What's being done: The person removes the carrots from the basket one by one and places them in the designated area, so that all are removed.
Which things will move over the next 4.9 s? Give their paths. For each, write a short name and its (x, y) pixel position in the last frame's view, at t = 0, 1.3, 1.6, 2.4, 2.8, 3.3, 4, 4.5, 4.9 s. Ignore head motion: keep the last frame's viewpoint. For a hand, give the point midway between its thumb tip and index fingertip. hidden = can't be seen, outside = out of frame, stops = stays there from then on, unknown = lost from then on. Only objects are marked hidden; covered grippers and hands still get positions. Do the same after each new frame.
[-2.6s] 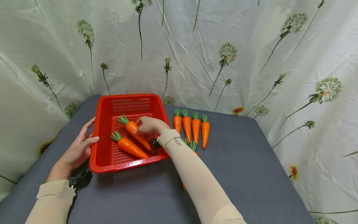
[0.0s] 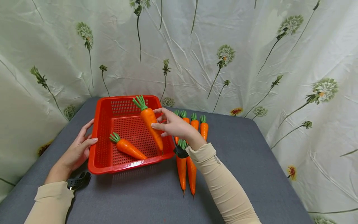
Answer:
orange toy carrot with green top: (151, 123) (169, 132) (175, 136) (187, 144) (192, 150) (197, 155) (202, 161) (203, 164) (203, 166)
right hand: (149, 119) (169, 128) (175, 131) (188, 142) (192, 147) (198, 152) (204, 157) (204, 160) (204, 162)

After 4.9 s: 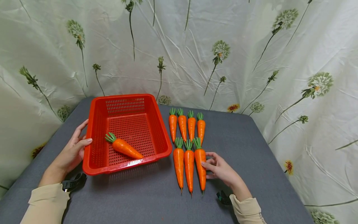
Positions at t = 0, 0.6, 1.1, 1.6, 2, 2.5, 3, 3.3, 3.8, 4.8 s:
right hand: (201, 160) (201, 161) (200, 161) (200, 161) (202, 160) (202, 156) (201, 149) (198, 144) (188, 135) (159, 125)

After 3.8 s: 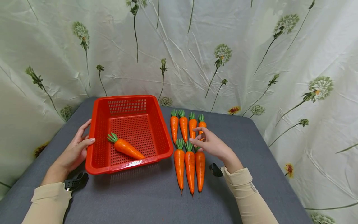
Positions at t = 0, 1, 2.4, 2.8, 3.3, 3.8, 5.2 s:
right hand: (189, 137) (161, 126) (134, 130) (129, 133) (126, 138) (126, 146) (125, 144)

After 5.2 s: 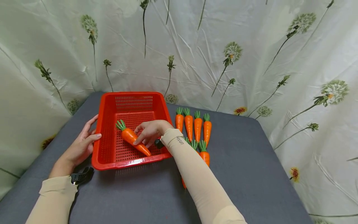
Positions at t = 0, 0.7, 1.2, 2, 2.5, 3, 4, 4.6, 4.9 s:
orange toy carrot with green top: (133, 139) (139, 126) (151, 122) (167, 123) (176, 128) (188, 134) (213, 146) (217, 156) (218, 160)
right hand: (131, 141) (137, 128) (149, 122) (165, 123) (176, 127) (188, 134) (212, 148) (217, 157) (218, 161)

